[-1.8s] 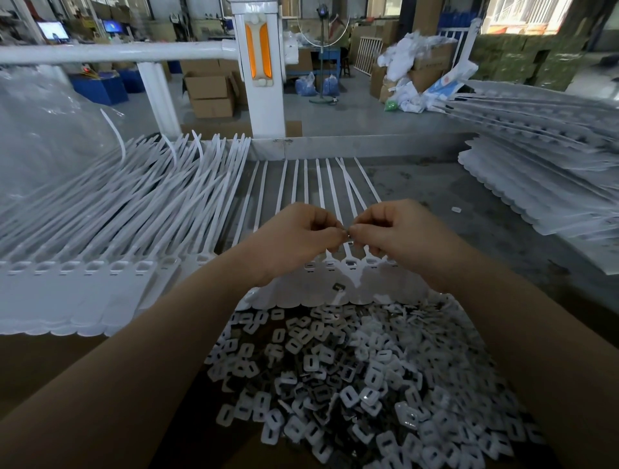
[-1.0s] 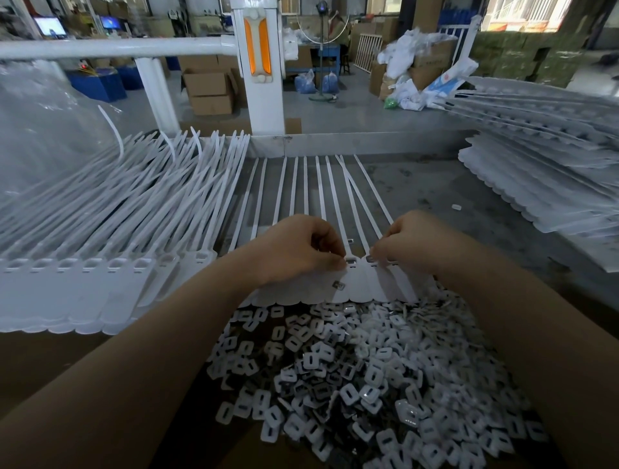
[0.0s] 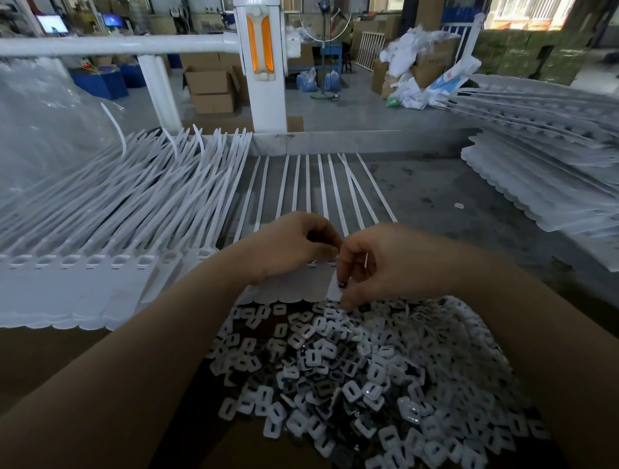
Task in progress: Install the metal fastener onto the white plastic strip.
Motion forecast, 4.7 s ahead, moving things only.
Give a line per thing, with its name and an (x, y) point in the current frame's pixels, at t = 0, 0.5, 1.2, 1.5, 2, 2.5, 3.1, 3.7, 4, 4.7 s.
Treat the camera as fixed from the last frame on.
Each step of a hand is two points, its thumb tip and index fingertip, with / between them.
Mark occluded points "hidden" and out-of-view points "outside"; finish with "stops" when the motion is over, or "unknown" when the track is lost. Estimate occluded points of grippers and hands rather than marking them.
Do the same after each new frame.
small metal fastener: (342, 284) (343, 296) (350, 222) (352, 214) (357, 215) (357, 211) (355, 258) (356, 258) hidden hidden
left hand: (339, 252)/(345, 250) (336, 252)/(345, 251) (350, 230)/(355, 235) (349, 213)/(357, 225) (355, 218)/(358, 219) (347, 223)/(356, 225) (356, 260)/(355, 255) (357, 259)/(355, 255) (350, 253)/(355, 251) (351, 249)/(353, 249)
right hand: (332, 305)/(337, 280) (340, 293)/(341, 293) (352, 219)/(349, 219) (354, 211)/(349, 207) (357, 202)/(355, 206) (359, 205)/(358, 214) (398, 242)/(398, 250) (401, 244)/(401, 251) (337, 277)/(335, 276) (300, 352)/(289, 346)

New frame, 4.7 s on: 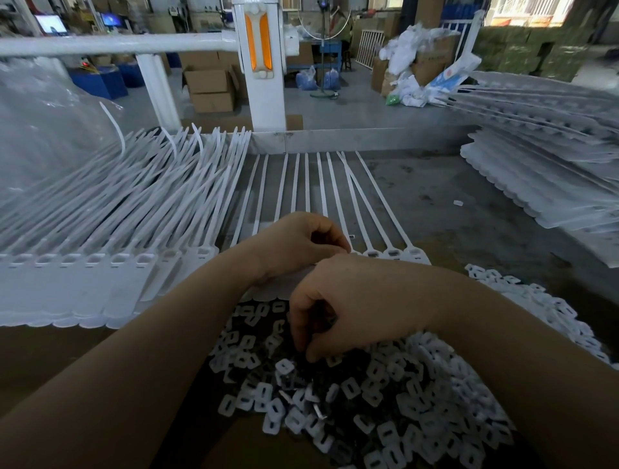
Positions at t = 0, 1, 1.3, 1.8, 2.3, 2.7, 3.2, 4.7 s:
small white plastic cap: hidden (322, 264) (349, 215) (353, 216) (352, 210) (352, 207) (359, 236) (416, 252)
left hand: (348, 250)/(351, 250) (336, 247)/(346, 244) (355, 238)/(350, 215) (344, 216)/(344, 209) (345, 213)/(349, 201) (338, 207)/(348, 208) (358, 235)/(359, 231) (416, 248)/(407, 240)
right hand: (297, 353)/(286, 347) (317, 246)/(317, 244) (347, 212)/(352, 211) (357, 212)/(359, 205) (353, 203)/(353, 220) (355, 212)/(355, 215) (368, 212)/(369, 219) (426, 198)/(421, 199)

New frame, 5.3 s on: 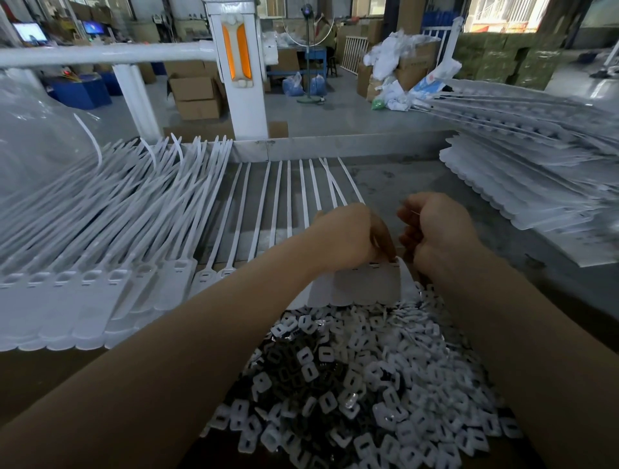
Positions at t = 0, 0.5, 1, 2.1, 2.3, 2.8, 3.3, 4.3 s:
left hand: (381, 252)/(398, 255) (370, 311)/(381, 302) (369, 308)/(369, 305) (343, 251)/(341, 258) (341, 258)/(335, 257) (360, 278)/(363, 271) (375, 319)/(382, 315) (348, 243)/(356, 250)
right hand: (404, 204)/(399, 207) (403, 204)/(399, 206) (401, 207)/(398, 208) (357, 221)/(353, 223) stops

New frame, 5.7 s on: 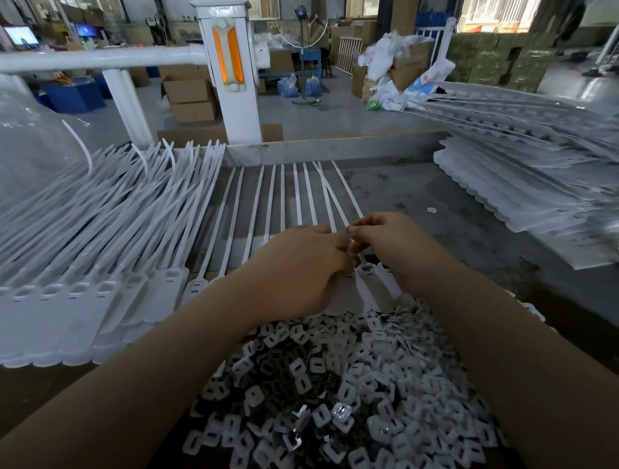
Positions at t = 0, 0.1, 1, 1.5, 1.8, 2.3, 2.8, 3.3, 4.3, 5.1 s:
small white plastic cap: hidden hidden hidden (356, 251) (368, 255) (371, 260) (371, 262) (363, 251) (349, 230) (356, 232)
left hand: (340, 268)/(359, 269) (339, 270)/(358, 268) (373, 323)/(396, 318) (353, 254)/(358, 253) (363, 253)/(369, 256) (368, 263)/(364, 259) (370, 263)/(374, 259) (370, 259)/(379, 259) (343, 228)/(336, 216) (353, 234)/(353, 235)
right hand: (348, 229)/(346, 232) (349, 228)/(347, 232) (347, 228)/(345, 231) (354, 224)/(350, 226) (361, 218)/(356, 220) (362, 218)/(357, 221) (362, 220)/(358, 221) (363, 222)/(357, 223) (351, 223)/(349, 229) (361, 221)/(354, 224)

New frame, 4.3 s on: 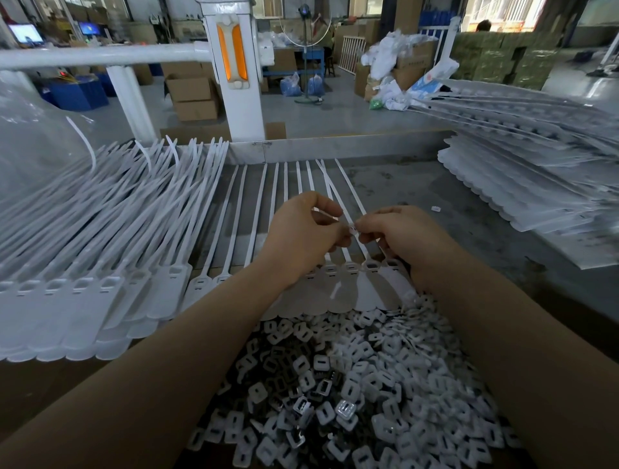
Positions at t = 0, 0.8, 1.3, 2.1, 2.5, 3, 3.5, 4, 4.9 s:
small white plastic cap: (352, 229) (359, 231) (370, 262) (369, 267) (372, 267) (374, 269) (355, 229) (347, 229) hidden
left hand: (346, 227)/(339, 215) (356, 234)/(356, 234) (371, 253)/(366, 258) (367, 253)/(367, 260) (374, 255)/(365, 262) (380, 257)/(368, 270) (352, 222)/(354, 228) (343, 220)/(350, 223) (364, 247)/(362, 263)
right hand: (354, 222)/(353, 228) (365, 220)/(358, 224) (361, 220)/(358, 226) (360, 223)/(358, 228) (361, 223)/(359, 229) (361, 224)/(360, 231) (359, 231)/(358, 241) (352, 227)/(348, 231) (360, 229)/(353, 237)

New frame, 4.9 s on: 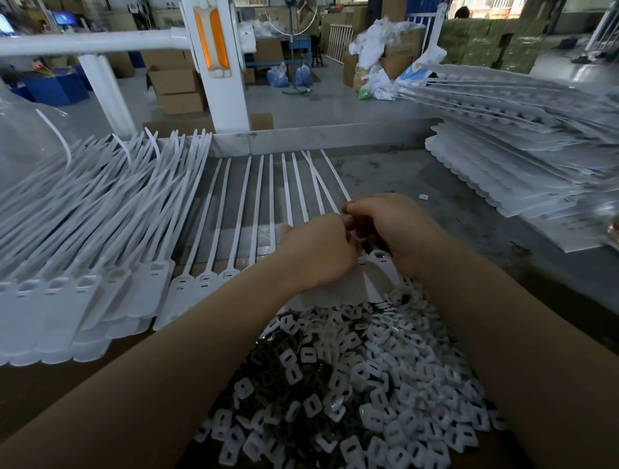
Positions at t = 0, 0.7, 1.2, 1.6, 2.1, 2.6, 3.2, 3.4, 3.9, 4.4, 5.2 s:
white plastic seal strip sheet: (314, 293) (314, 293) (314, 293) (314, 293) (314, 293) (314, 293) (314, 293) (314, 293) (314, 293) (314, 293) (297, 267)
left hand: (353, 233)/(351, 249) (362, 256)/(344, 245) (399, 291)/(412, 285) (392, 288)/(393, 285) (347, 256)/(359, 251) (344, 240)/(357, 238) (376, 243)/(377, 246) (378, 242)/(383, 244) (379, 250)/(394, 254) (374, 256)/(390, 254) (299, 309)/(321, 233)
right hand: (348, 215)/(342, 224) (346, 213)/(341, 222) (355, 207)/(350, 216) (356, 205)/(348, 213) (356, 204)/(345, 208) (358, 206)/(345, 208) (358, 203)/(353, 210) (359, 200)/(350, 210) (359, 203)/(352, 211) (358, 204)/(350, 209) (364, 201)/(352, 200)

